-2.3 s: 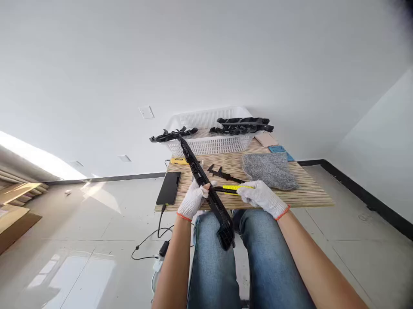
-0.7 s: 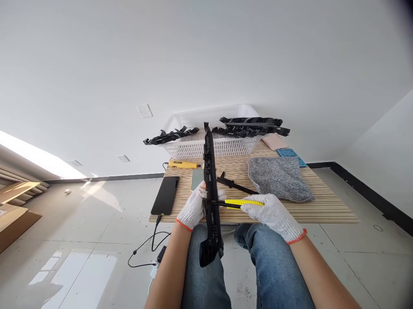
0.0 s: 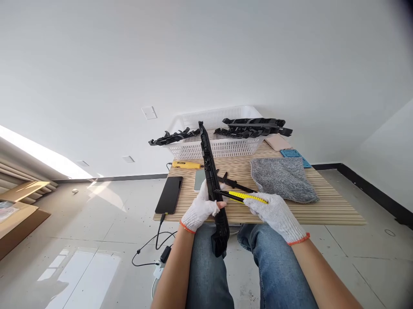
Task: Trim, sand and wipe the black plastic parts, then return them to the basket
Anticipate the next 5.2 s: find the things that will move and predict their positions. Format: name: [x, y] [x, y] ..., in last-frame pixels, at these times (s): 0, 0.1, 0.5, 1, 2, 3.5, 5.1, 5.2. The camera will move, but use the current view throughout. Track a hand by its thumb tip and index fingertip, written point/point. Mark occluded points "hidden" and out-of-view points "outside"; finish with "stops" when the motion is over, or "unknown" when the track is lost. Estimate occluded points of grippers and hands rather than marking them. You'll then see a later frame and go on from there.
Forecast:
long black plastic part: [212, 184] [212, 185] [207, 181] [209, 183] [204, 189] [215, 194] [218, 209] [218, 209]
yellow and black utility knife: [241, 197] [245, 192] [250, 190] [249, 191] [249, 196] [245, 197] [244, 197] [245, 201]
left hand: [225, 201]/[217, 182] [225, 203]/[217, 180] [214, 184]/[209, 175] [215, 190]/[207, 173] [198, 178]/[210, 184] [212, 182]/[218, 188] [214, 182]/[215, 184] [214, 182]/[215, 184]
right hand: [243, 198]/[242, 200] [247, 193]/[245, 197] [251, 192]/[249, 197] [250, 193]/[251, 200] [252, 198]/[252, 206] [246, 200]/[244, 202] [247, 201]/[245, 201] [246, 203]/[244, 203]

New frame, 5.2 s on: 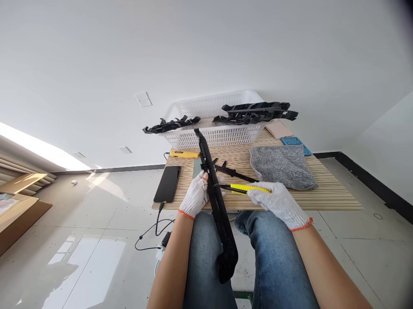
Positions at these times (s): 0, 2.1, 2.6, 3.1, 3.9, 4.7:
yellow and black utility knife: [243, 189] [244, 187] [248, 183] [244, 188] [247, 182] [253, 182]
right hand: [244, 191]/[242, 192] [248, 190]/[247, 193] [249, 187]/[248, 190] [249, 186]/[248, 189] [250, 183]/[248, 185] [255, 180]/[257, 187]

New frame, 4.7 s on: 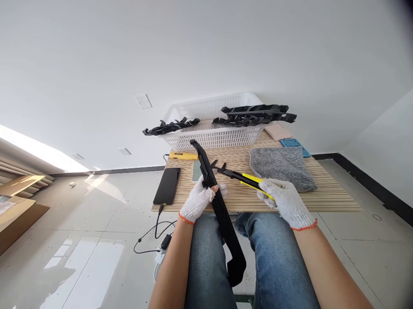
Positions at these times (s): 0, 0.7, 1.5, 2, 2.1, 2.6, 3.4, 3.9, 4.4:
long black plastic part: [219, 206] [234, 203] [246, 203] [240, 203] stops
yellow and black utility knife: [252, 184] [256, 181] [265, 171] [270, 165] [273, 166] [280, 187] [270, 174] [262, 181] [267, 177]
left hand: [221, 184]/[216, 173] [229, 176]/[228, 168] [252, 173]/[245, 179] [252, 180]/[242, 181] [253, 179]/[242, 181] [253, 189]/[242, 186] [240, 190]/[239, 189] [219, 183]/[228, 180] [229, 190]/[228, 189]

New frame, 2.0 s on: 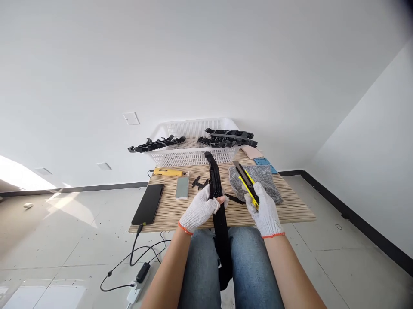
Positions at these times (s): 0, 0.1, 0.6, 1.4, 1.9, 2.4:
yellow and black utility knife: [247, 183] [248, 184] [253, 202] [246, 191] [241, 197] [244, 194]
left hand: [230, 197]/[222, 198] [231, 195]/[223, 197] [231, 205]/[222, 203] [221, 207]/[220, 206] [201, 200]/[210, 197] [210, 207]/[210, 206]
right hand: [255, 182]/[244, 186] [256, 184]/[245, 186] [254, 207]/[246, 196] [251, 194]/[246, 188] [241, 206]/[243, 204] [240, 203]/[239, 199]

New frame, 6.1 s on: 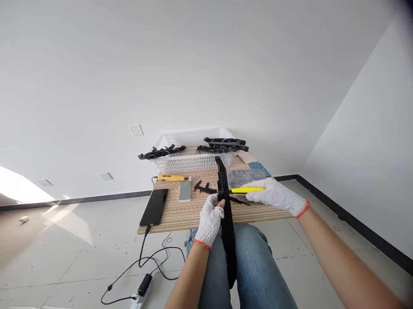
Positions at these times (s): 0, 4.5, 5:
yellow and black utility knife: [245, 191] [251, 186] [253, 186]
left hand: [228, 199]/[223, 204] [230, 208]/[226, 206] [230, 208]/[226, 208]
right hand: [247, 194]/[242, 187] [252, 184]/[264, 191] unknown

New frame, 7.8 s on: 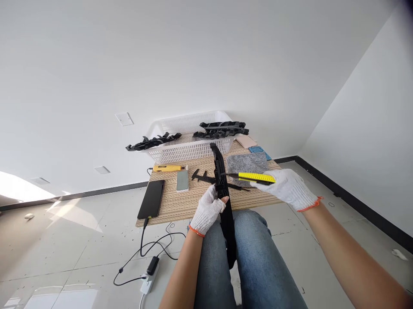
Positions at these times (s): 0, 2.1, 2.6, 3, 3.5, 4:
yellow and black utility knife: [250, 178] [240, 179] [243, 177] [246, 175] [244, 176] [242, 176]
right hand: [250, 182]/[264, 188] [251, 190]/[248, 186] unknown

